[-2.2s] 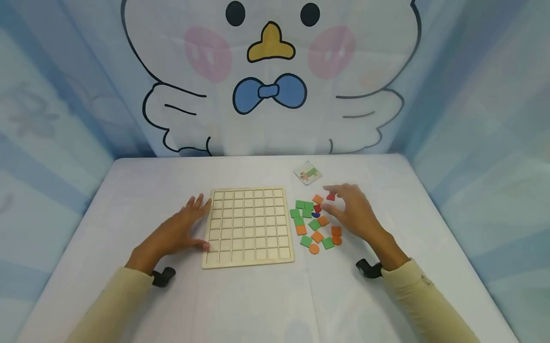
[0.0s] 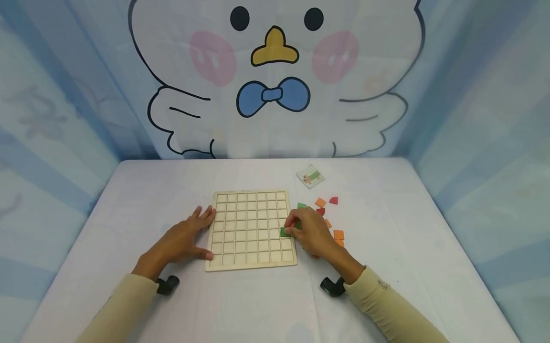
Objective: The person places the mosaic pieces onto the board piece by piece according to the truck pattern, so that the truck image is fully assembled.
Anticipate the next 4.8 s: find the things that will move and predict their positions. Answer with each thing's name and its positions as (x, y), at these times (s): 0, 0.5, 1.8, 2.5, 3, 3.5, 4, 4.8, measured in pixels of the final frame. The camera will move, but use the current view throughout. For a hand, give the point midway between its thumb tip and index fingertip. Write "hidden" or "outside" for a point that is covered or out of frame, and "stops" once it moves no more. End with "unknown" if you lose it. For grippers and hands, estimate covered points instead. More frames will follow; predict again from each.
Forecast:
green square tile: (298, 225) (298, 225) (296, 225) (284, 222) stops
right hand: (286, 229) (290, 226) (298, 223) (286, 220) (286, 220) (298, 214) (297, 216) (292, 218)

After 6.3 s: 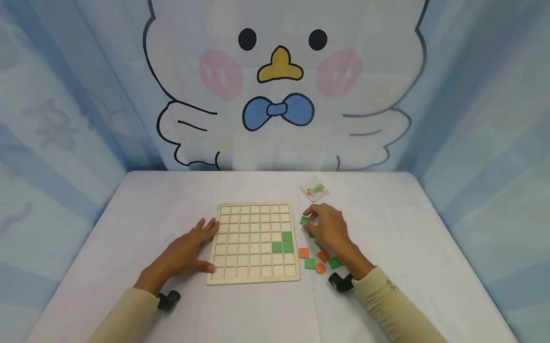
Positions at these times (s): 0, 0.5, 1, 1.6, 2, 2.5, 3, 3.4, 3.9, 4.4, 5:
green square tile: (305, 220) (304, 221) (300, 222) (282, 232) (276, 235) stops
green square tile: (311, 234) (311, 234) (311, 234) (311, 234) (311, 234) (311, 234) (311, 234) (311, 234) (313, 234) (306, 235) (288, 236)
right hand: (304, 221) (304, 221) (302, 220) (284, 229) (278, 233) (278, 236) (292, 227) (310, 228) (314, 233) (309, 233) (290, 234)

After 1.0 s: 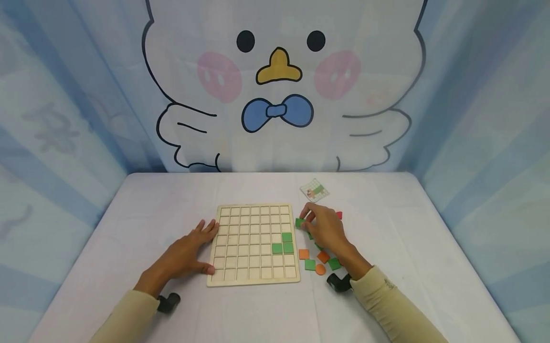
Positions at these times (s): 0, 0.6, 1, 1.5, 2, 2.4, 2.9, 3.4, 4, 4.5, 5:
green square tile: (300, 223) (282, 233) (276, 237) stops
green square tile: (311, 235) (311, 235) (311, 235) (311, 235) (311, 235) (311, 235) (312, 235) (306, 237) (287, 238) (270, 247) (266, 250)
right hand: (302, 221) (284, 230) (278, 234) (278, 237) (292, 228) (310, 229) (314, 234) (310, 234) (290, 236) (273, 244) (270, 246)

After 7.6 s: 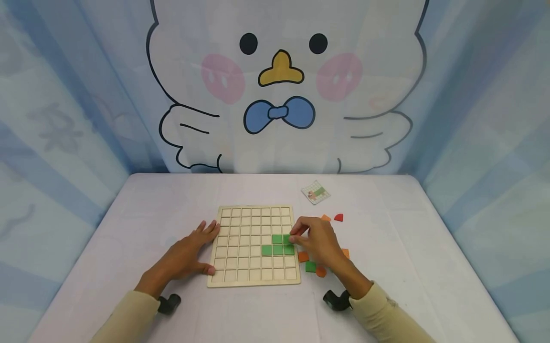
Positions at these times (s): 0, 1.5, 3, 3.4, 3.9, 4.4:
green square tile: (287, 239) (256, 250) stops
green square tile: (310, 267) hidden (310, 267) (306, 264) (293, 249) (277, 237)
right hand: (291, 237) (275, 242) (313, 266) (310, 259) (298, 246) (281, 235)

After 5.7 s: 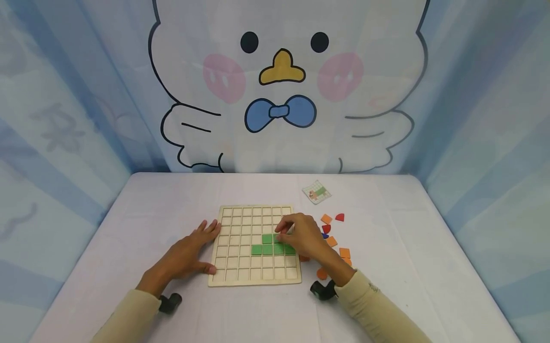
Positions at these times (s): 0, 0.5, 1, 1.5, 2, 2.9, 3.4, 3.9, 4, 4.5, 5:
green square tile: hidden (340, 268) (340, 268) (339, 268) (338, 271) (322, 284) (296, 271) (275, 252) (270, 250) (261, 241) (256, 237)
right hand: (278, 235) (307, 229) (330, 240) (339, 259) (342, 267) (326, 279) (302, 267) (280, 250) (277, 247) (266, 237) (260, 235)

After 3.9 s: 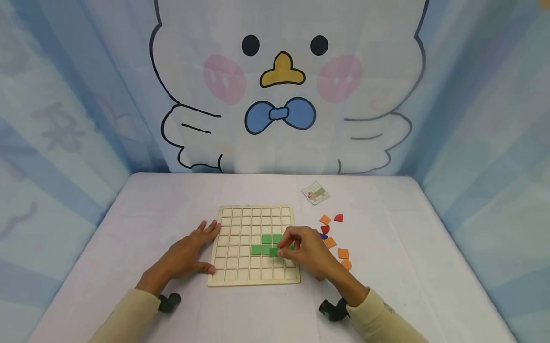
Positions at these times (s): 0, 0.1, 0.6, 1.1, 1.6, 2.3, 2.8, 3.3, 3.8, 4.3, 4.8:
green square tile: (274, 252) (270, 251) (261, 241) (255, 237) stops
orange square tile: (325, 219) (325, 219) (325, 219) (325, 219) (325, 219) (325, 219) (325, 219) (325, 219) (324, 219) (321, 220) (308, 223)
right hand: (280, 250) (276, 248) (266, 237) (260, 235) (260, 237) (263, 235) (291, 227) (319, 218) (324, 218) (322, 219) (310, 220)

